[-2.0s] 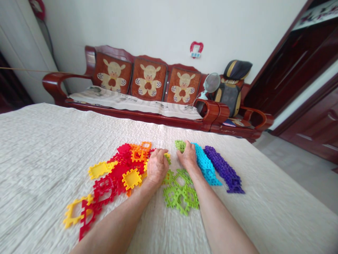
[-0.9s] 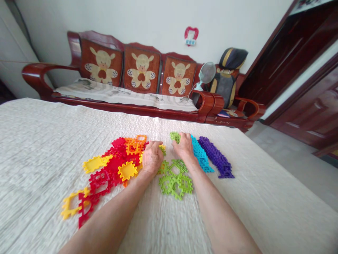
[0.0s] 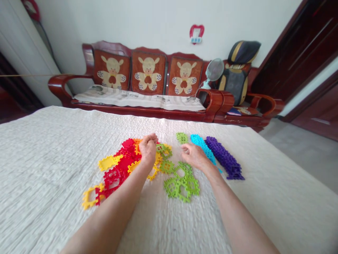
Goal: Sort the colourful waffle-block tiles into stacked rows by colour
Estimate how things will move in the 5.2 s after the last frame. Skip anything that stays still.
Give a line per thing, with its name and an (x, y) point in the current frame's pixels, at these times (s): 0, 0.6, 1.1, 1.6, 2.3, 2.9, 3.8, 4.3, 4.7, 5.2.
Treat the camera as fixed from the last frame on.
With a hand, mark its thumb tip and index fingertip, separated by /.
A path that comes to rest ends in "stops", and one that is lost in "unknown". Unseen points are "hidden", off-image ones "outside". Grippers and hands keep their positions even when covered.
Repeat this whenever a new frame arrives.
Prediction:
green square waffle tile: (164, 150) (166, 153) (169, 149) (176, 153) (178, 156) (182, 138) stops
green square waffle tile: hidden hidden hidden hidden hidden (169, 156) (170, 156) (169, 154) (174, 148) (179, 148)
left hand: (154, 140)/(156, 136) (159, 147)/(164, 146) (163, 162)/(169, 159) (165, 162)/(171, 160) (165, 162)/(171, 159) (165, 162)/(171, 159) (161, 158)/(166, 154) (163, 158)/(168, 154) (164, 160)/(169, 155) (164, 160)/(170, 156)
right hand: (183, 154)/(180, 151) (166, 152)/(161, 150) (174, 145)/(169, 143) (182, 145)/(179, 147) (182, 157)/(181, 149) (186, 145)/(183, 134) (173, 155)/(170, 148) (172, 154)/(171, 149) (179, 149)/(177, 146) (178, 150)/(175, 146)

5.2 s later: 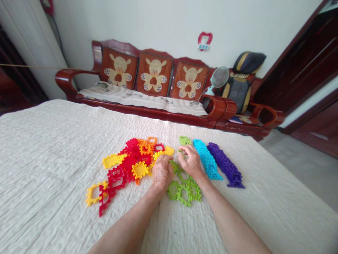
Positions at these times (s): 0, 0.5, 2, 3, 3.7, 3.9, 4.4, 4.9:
green square waffle tile: (182, 152) (178, 156) (186, 143) (186, 144) (186, 144) (186, 144) (186, 144) hidden
green square waffle tile: hidden (174, 168) (174, 168) (174, 168) (177, 163) (181, 153) (179, 161) (186, 152)
left hand: (166, 163)/(173, 159) (166, 162)/(172, 159) (167, 162)/(173, 160) (161, 158)/(165, 154) (162, 158)/(166, 154) stops
right hand: (181, 154)/(178, 150) (177, 159)/(177, 151) (185, 147)/(190, 142) (177, 166)/(174, 158) (180, 160)/(180, 157) (185, 157)/(185, 155) (181, 166)/(179, 156) (186, 158)/(185, 147)

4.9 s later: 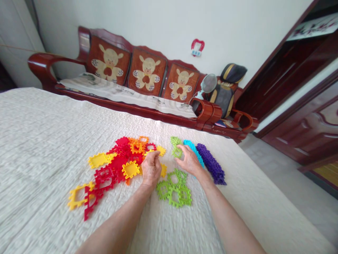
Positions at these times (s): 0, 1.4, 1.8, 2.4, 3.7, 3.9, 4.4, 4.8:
green square waffle frame tile: (174, 179) (174, 179) (175, 179) (177, 170) (172, 160) (174, 158) (175, 166) (175, 165)
left hand: (156, 157)/(160, 154) (154, 156)/(158, 153) (155, 156)/(159, 153) (160, 157)/(163, 156) (164, 157)/(165, 162) (166, 158)/(167, 159) (162, 156)/(164, 155) (161, 156)/(164, 155)
right hand: (177, 158)/(176, 147) (172, 163)/(169, 157) (173, 178)/(177, 170) (176, 168)/(177, 162) (175, 164)/(174, 160) (177, 163)/(177, 159) (185, 168)/(179, 162) (172, 164)/(179, 157)

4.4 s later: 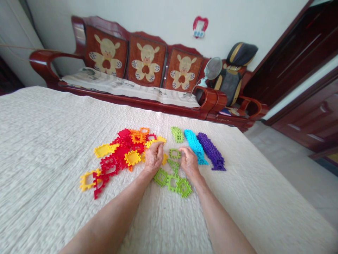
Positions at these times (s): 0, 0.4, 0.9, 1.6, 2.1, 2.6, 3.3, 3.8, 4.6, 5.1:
green square waffle frame tile: (175, 154) (175, 153) (178, 139) (179, 134) (178, 138) (178, 138) (178, 138) hidden hidden hidden
green square waffle frame tile: (173, 183) (173, 183) (173, 183) (173, 183) (173, 183) (173, 182) (172, 180) (178, 139) (179, 136) (178, 139)
right hand: (185, 156)/(178, 151) (172, 153)/(180, 146) (175, 146)/(179, 139) (180, 137)/(183, 131) (179, 160)/(176, 157) (160, 190)/(161, 173) (170, 190)/(164, 175) (176, 144)/(182, 137) (179, 138)/(184, 132) (173, 162)/(172, 158)

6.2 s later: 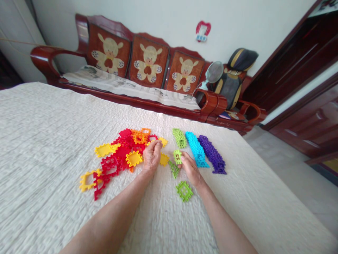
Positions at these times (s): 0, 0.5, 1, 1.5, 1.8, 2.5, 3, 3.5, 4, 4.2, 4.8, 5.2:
green square lattice waffle tile: (177, 157) (179, 158) (178, 158) (182, 150) (183, 141) stops
green square lattice waffle tile: (184, 191) (184, 191) (184, 191) (184, 191) (184, 191) (184, 191) (184, 191) (184, 191) (193, 182) (192, 178) stops
right hand: (182, 156)/(175, 155) (183, 157)/(181, 150) (176, 161)/(178, 154) (180, 155)/(185, 143) (182, 143)/(189, 135) (183, 143)/(187, 136) (183, 177)/(184, 168) (184, 199)/(183, 185) (199, 184)/(193, 178) (199, 179)/(193, 172) (190, 187)/(191, 173) (189, 183)/(193, 172)

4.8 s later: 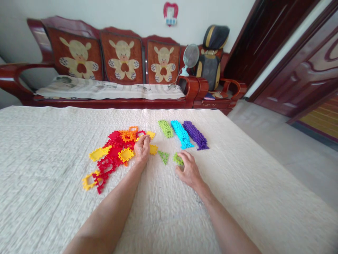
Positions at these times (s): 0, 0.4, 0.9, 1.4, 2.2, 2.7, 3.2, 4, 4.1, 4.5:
green square lattice waffle tile: (178, 159) (179, 158) (178, 159) (179, 161) (169, 131) stops
right hand: (179, 166)/(178, 155) (177, 163)/(180, 154) (187, 165)/(175, 154) (185, 166)/(175, 158) (167, 133)/(173, 129) (169, 139)/(169, 135) (163, 160)/(165, 152) (167, 155)/(166, 148) (169, 154)/(165, 147) (172, 157)/(162, 154)

